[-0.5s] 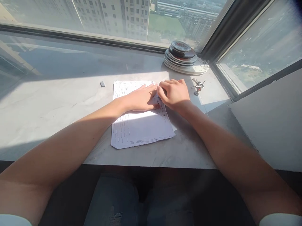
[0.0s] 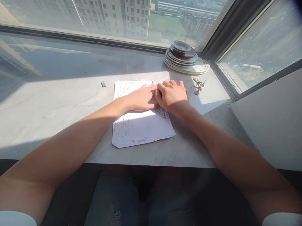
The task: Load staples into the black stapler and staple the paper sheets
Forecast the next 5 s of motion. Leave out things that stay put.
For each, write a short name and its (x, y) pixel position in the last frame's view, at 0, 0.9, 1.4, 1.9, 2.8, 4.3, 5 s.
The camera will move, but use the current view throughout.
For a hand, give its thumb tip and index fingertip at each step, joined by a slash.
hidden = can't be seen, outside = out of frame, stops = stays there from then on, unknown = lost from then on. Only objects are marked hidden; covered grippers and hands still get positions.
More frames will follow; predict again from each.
black stapler: (160, 95) (179, 81) (156, 88) (157, 93) (156, 92) (155, 102) (155, 102)
left hand: (158, 106)/(168, 94) (163, 104)/(165, 83) (142, 62)/(148, 74) (142, 62)/(150, 80) (138, 65)/(145, 77) (159, 81)/(153, 71) (161, 89)/(156, 76)
right hand: (154, 90)/(157, 93) (175, 80)/(182, 83) (149, 93)/(161, 91) (168, 71)/(164, 90) (155, 96)/(156, 92) (156, 94)/(154, 97) (159, 90)/(155, 89)

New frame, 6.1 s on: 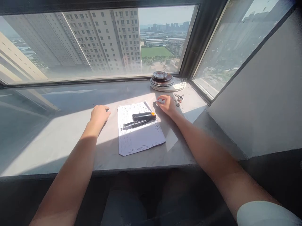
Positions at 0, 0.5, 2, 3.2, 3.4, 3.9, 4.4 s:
black stapler: (143, 119) (141, 119) (145, 109) stops
strip of staples: (108, 110) hidden (130, 112) (125, 104) (127, 105) (130, 108) (133, 110)
left hand: (108, 113)/(108, 110) (109, 110)/(110, 107) (133, 113)/(135, 114) (126, 103)/(129, 102) (128, 105)/(129, 104) (131, 108)/(133, 107) (135, 112)/(135, 108)
right hand: (158, 101)/(157, 101) (143, 126)/(143, 119) (146, 113)/(148, 110) stops

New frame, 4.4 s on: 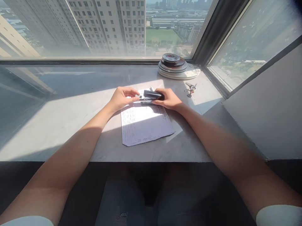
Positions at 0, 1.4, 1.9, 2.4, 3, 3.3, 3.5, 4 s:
black stapler: (152, 97) (153, 99) (152, 101) (143, 106) (163, 113) (165, 113) stops
left hand: (140, 100)/(140, 96) (134, 104)/(136, 102) (139, 103)/(140, 98) (130, 88)/(130, 89) (125, 85)/(128, 92) (126, 85)/(129, 92) (122, 83)/(125, 90) (85, 76)/(94, 84)
right hand: (153, 102)/(157, 99) (153, 103)/(157, 100) (150, 106)/(153, 100) (141, 111)/(146, 106) (160, 120)/(157, 115) (162, 101)/(161, 106) (158, 95)/(159, 92) (129, 100)/(127, 94)

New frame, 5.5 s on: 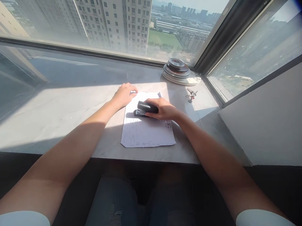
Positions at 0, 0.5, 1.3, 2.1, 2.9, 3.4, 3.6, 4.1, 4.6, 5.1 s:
black stapler: (147, 109) (148, 108) (147, 106) (149, 105) (149, 105) (149, 105) (149, 105) (148, 106) (156, 90) (152, 90)
left hand: (137, 94)/(138, 94) (132, 92)/(133, 89) (139, 96)/(144, 95) (135, 94)/(142, 95) (133, 94)/(142, 95) (134, 94)/(142, 95) (134, 94)/(142, 95) (134, 95)/(142, 94) (137, 83)/(141, 81) (139, 81)/(143, 85)
right hand: (147, 114)/(145, 108) (147, 111)/(145, 106) (146, 108)/(142, 101) (154, 93)/(155, 101) (164, 97)/(159, 97) (160, 104)/(152, 103) (160, 105)/(153, 104) (155, 103)/(153, 102) (155, 97)/(152, 91) (154, 93)/(148, 94)

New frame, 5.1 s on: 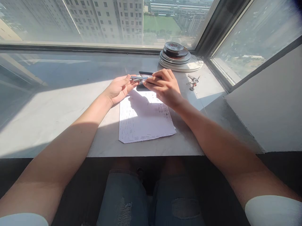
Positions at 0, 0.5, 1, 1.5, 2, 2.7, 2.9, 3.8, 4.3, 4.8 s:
black stapler: (147, 81) (156, 75) (142, 99) (142, 99) (142, 99) (142, 99) (150, 89) (151, 89) (152, 90) (145, 95)
strip of staples: hidden (128, 73) (137, 81) (140, 84) (167, 83) (166, 80) stops
strip of staples: hidden hidden hidden hidden (114, 82) hidden hidden (139, 89) hidden hidden
left hand: (132, 72)/(138, 76) (128, 73)/(126, 72) (137, 81)/(135, 77) (142, 88)/(140, 83) (117, 85)/(117, 84) (127, 77)/(131, 79) (129, 76)/(134, 77) (141, 94)/(142, 91) (132, 96)/(135, 93) (137, 99)/(137, 88)
right hand: (148, 84)/(143, 86) (152, 81)/(149, 74) (142, 104)/(142, 97) (141, 86)/(143, 87) (170, 81)/(168, 83) (143, 102)/(140, 93) (149, 93)/(149, 86) (151, 93)/(149, 87) (151, 93)/(150, 86) (144, 100)/(142, 92)

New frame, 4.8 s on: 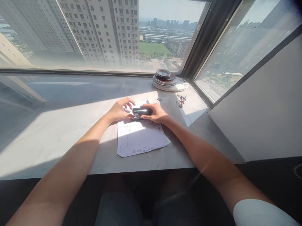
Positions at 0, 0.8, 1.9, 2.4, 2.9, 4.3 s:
black stapler: (142, 113) (153, 122) (153, 122) (153, 122) (153, 122) (160, 114)
left hand: (135, 116)/(135, 107) (121, 94)/(123, 99) (97, 93)/(97, 98) (130, 105)/(121, 110) (132, 109)/(124, 112) (141, 110)/(142, 113)
right hand: (141, 118)/(140, 111) (172, 100)/(166, 101) (134, 114)/(125, 111) (153, 104)/(153, 109) (154, 106)/(156, 111) (162, 113)/(162, 107)

